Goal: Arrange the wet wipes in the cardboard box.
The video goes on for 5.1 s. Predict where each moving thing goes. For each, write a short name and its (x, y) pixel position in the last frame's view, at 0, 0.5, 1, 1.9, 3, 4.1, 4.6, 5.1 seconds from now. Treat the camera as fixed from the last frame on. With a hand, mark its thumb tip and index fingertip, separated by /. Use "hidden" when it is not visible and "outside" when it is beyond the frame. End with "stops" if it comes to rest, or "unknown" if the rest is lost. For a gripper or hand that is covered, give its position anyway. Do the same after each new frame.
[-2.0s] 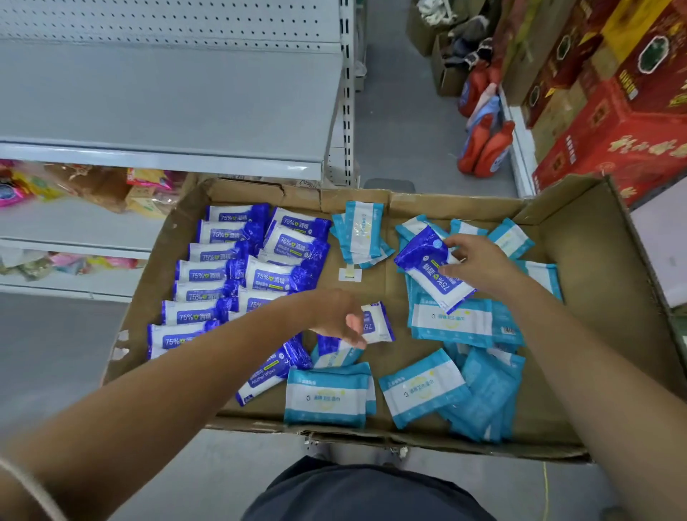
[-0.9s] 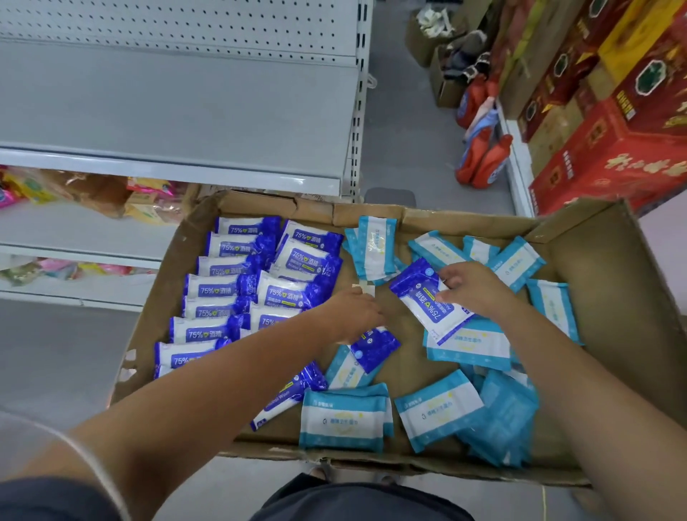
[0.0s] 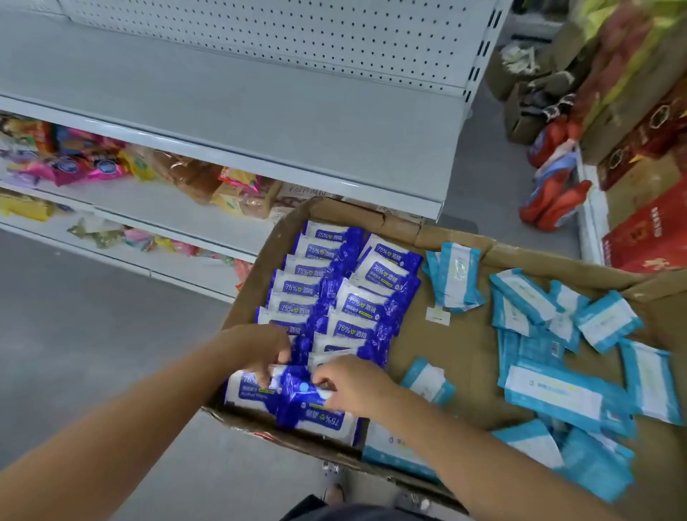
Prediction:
blue alcohol wipes pack: (319, 408) (302, 427) stops
blue alcohol wipes pack: (261, 388) hidden hidden (279, 345) (279, 345) hidden hidden hidden
teal wipes pack: hidden hidden hidden (489, 359) (527, 284) (496, 270) stops
teal wipes pack: (616, 320) (616, 320) (599, 337) (563, 339) (578, 296) (583, 292) stops
teal wipes pack: hidden hidden hidden hidden hidden (495, 354) (489, 352) (526, 302)
teal wipes pack: hidden hidden hidden (517, 398) (517, 398) (516, 382) (517, 393) (593, 334)
teal wipes pack: (664, 378) (664, 378) (664, 381) outside stops
left hand: (265, 387)/(277, 366) (437, 290)/(426, 294) (487, 291)/(473, 264) (492, 364)/(492, 340) (520, 293)/(520, 286) (501, 320)/(469, 318) (480, 350)/(475, 332) (515, 297)/(519, 282)
right hand: (328, 404)/(319, 385) (529, 314)/(518, 311) (591, 337)/(578, 305) (564, 337)/(575, 341) (593, 295)/(579, 277) (533, 360)/(514, 343) (527, 385)/(505, 355) (598, 333)/(584, 310)

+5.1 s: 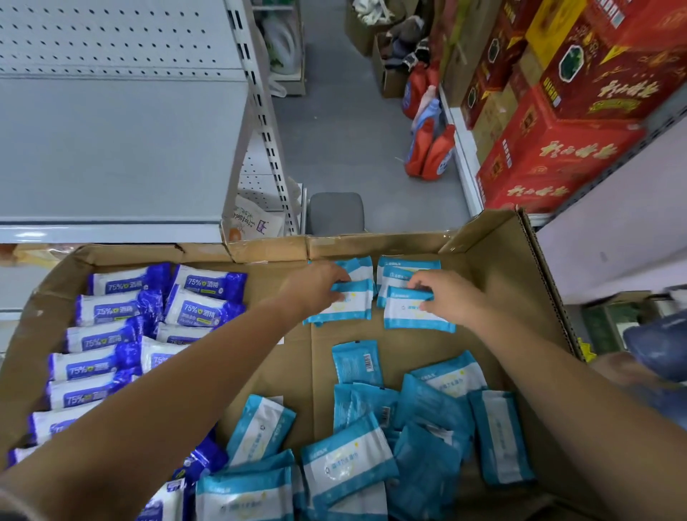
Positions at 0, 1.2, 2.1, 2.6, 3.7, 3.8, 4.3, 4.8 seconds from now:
teal wipes pack: (357, 365) (340, 325) (351, 346) (336, 331) (352, 333) stops
teal wipes pack: (451, 379) (427, 329) (434, 350) (426, 345) stops
teal wipes pack: (352, 406) (352, 406) (352, 406) (352, 406) (369, 417) (371, 418) (361, 416) (359, 357)
teal wipes pack: (435, 406) (435, 406) (435, 406) (435, 406) (426, 405) (437, 412) (435, 378) (428, 350)
left hand: (341, 294)/(346, 275) (339, 311)/(344, 297) (348, 322)/(358, 310) (335, 319)/(342, 289) (340, 422)/(378, 418) (331, 430)/(373, 419) (354, 411)/(351, 395) (359, 351)/(357, 335)
right hand: (422, 307)/(408, 286) (427, 317)/(419, 299) (433, 329)/(428, 314) (429, 327)/(423, 312) (436, 419)/(436, 401) (437, 413)/(441, 400) (434, 379)/(450, 373) (441, 344)/(430, 328)

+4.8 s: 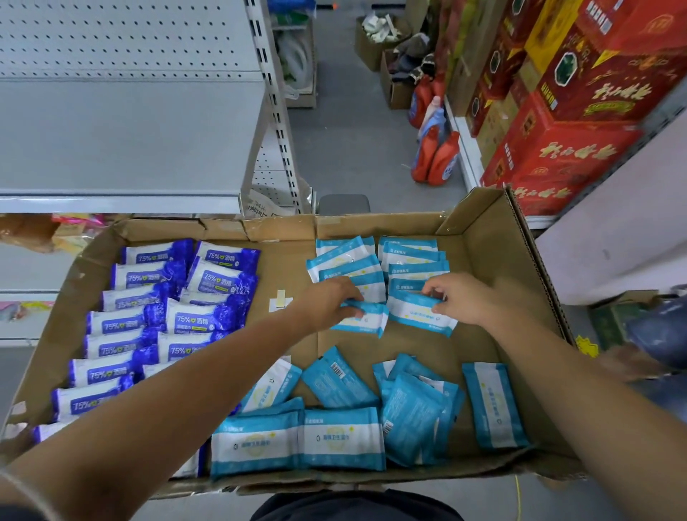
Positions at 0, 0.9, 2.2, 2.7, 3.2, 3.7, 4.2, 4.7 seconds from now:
teal wipes pack: (360, 318) (345, 307) stops
teal wipes pack: (339, 379) (345, 396) (335, 342) (349, 328) (345, 335) stops
teal wipes pack: (411, 415) (409, 417) (405, 354) (426, 335) stops
teal wipes pack: (270, 387) (270, 387) (270, 387) (270, 387) (269, 383) (291, 389) (285, 378) (354, 354)
teal wipes pack: hidden hidden (409, 421) (409, 421) (410, 425) (431, 413) (438, 385) (423, 341)
left hand: (359, 313)/(358, 301) (315, 410)/(351, 384) (340, 331)/(346, 316) (352, 318)/(353, 299) (281, 358)/(260, 341) (292, 392)/(286, 364) (290, 366)/(293, 344) (348, 340)/(348, 317)
right hand: (436, 309)/(425, 295) (402, 377)/(387, 381) (416, 360)/(407, 326) (428, 325)/(425, 314) (395, 399)/(376, 390) (434, 397)/(421, 383) (445, 380)/(435, 363) (428, 334)/(425, 312)

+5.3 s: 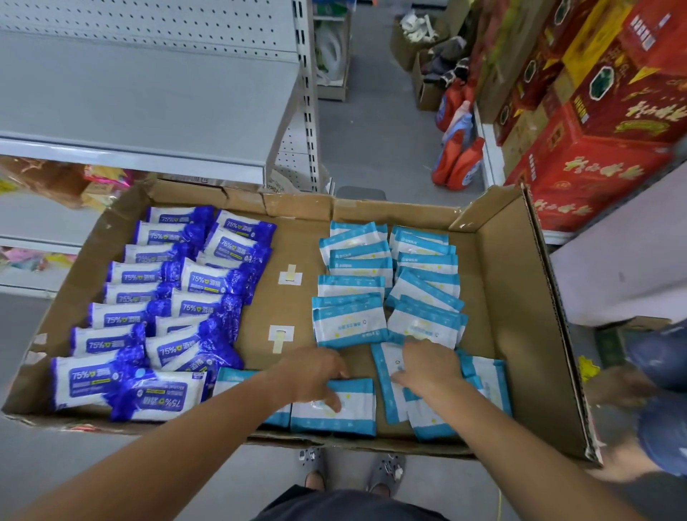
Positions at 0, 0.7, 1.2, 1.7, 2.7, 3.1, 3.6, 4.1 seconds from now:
teal wipes pack: (334, 405) (351, 340) stops
teal wipes pack: (393, 380) (428, 339) (419, 355) (419, 355) hidden hidden hidden hidden
teal wipes pack: hidden (338, 405) (339, 408) (351, 368) stops
teal wipes pack: (435, 414) (435, 414) (450, 414) (436, 387) (426, 406) stops
teal wipes pack: (249, 395) (249, 395) (249, 395) (249, 395) (251, 403) (272, 403) (315, 383) (344, 375)
teal wipes pack: (489, 385) (489, 385) (489, 385) (489, 385) (494, 408) (494, 413) (492, 412) (419, 399)
left hand: (340, 404)/(344, 375) (360, 329)/(363, 316) (350, 394)/(348, 371) (353, 359)/(354, 340) (268, 394)/(278, 369) (287, 393)/(295, 373) (330, 373)/(337, 358) (363, 358)/(368, 341)
right hand: (394, 371)/(405, 352) (429, 328)/(418, 315) (435, 388)/(428, 375) (434, 370)/(429, 356) (499, 378)/(480, 363) (487, 375)/(460, 367) (487, 386)/(482, 383) (419, 388)/(418, 375)

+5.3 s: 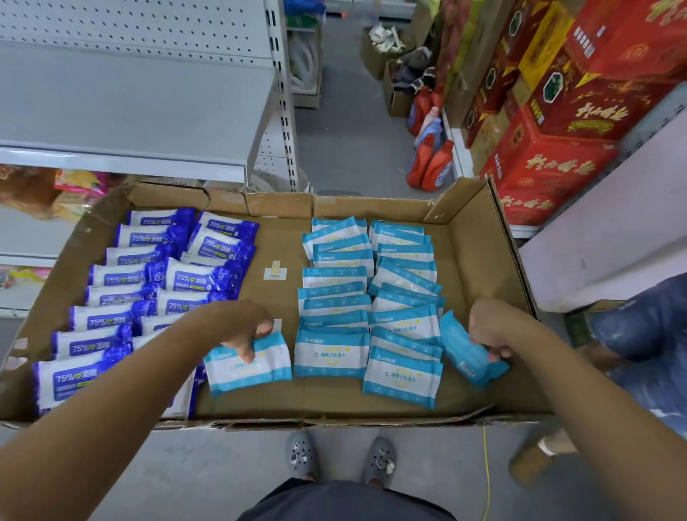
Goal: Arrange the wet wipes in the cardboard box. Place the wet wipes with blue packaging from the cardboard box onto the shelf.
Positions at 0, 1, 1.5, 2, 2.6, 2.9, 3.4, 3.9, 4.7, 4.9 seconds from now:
blue alcohol wipes pack: (180, 400) (180, 400) (180, 400) (180, 400) (180, 400) (139, 399) (133, 377) (108, 294) outside outside
blue alcohol wipes pack: (77, 379) (77, 379) (77, 379) (77, 379) (77, 379) (74, 379) (64, 365) outside outside outside
teal wipes pack: (248, 362) (324, 351) (329, 370) (325, 393) (325, 393) (325, 393) (325, 393) hidden hidden hidden
teal wipes pack: (470, 349) (412, 343) (405, 380) (413, 388) (413, 388) (413, 388) (413, 388) (413, 388) hidden hidden
left hand: (248, 360)/(256, 338) (330, 344)/(334, 327) (336, 359)/(343, 344) (306, 359)/(314, 341) (106, 404)/(113, 378) (62, 401)/(65, 358) (48, 372)/(51, 348) outside outside outside
right hand: (482, 336)/(483, 343) (410, 341)/(397, 315) (403, 369)/(389, 353) (385, 350)/(380, 334) (228, 385)/(227, 368) (162, 392)/(165, 359) (139, 376)/(153, 354) (104, 316)/(117, 283) outside outside

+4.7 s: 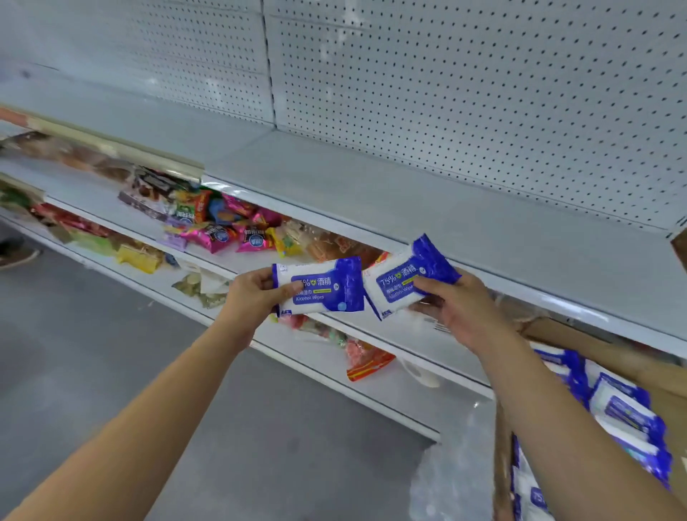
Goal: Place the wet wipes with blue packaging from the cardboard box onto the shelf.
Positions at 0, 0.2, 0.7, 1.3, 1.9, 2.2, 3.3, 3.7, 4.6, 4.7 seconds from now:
blue alcohol wipes pack: (410, 277) (355, 235) (308, 150) (274, 121) (266, 107) (265, 104) (269, 101) hidden hidden hidden
blue alcohol wipes pack: (318, 287) (269, 240) (242, 156) (232, 120) (243, 107) (259, 113) (265, 108) (261, 103) (239, 97) (239, 97)
left hand: (299, 285)/(296, 276) (251, 238)/(248, 232) (229, 152)/(227, 149) (225, 118)/(226, 114) (241, 112)/(241, 105) (257, 116)/(256, 111) (264, 116)/(256, 110) (259, 115)/(250, 108) (254, 156)/(263, 145) (266, 170)/(278, 158)
right hand: (413, 285)/(415, 271) (364, 247)/(371, 232) (315, 162)/(322, 155) (281, 131)/(288, 127) (275, 115)/(284, 114) (285, 114)/(285, 115) (277, 122)/(284, 119) (276, 117)/(295, 114) (276, 175)/(300, 164) (286, 191)/(314, 182)

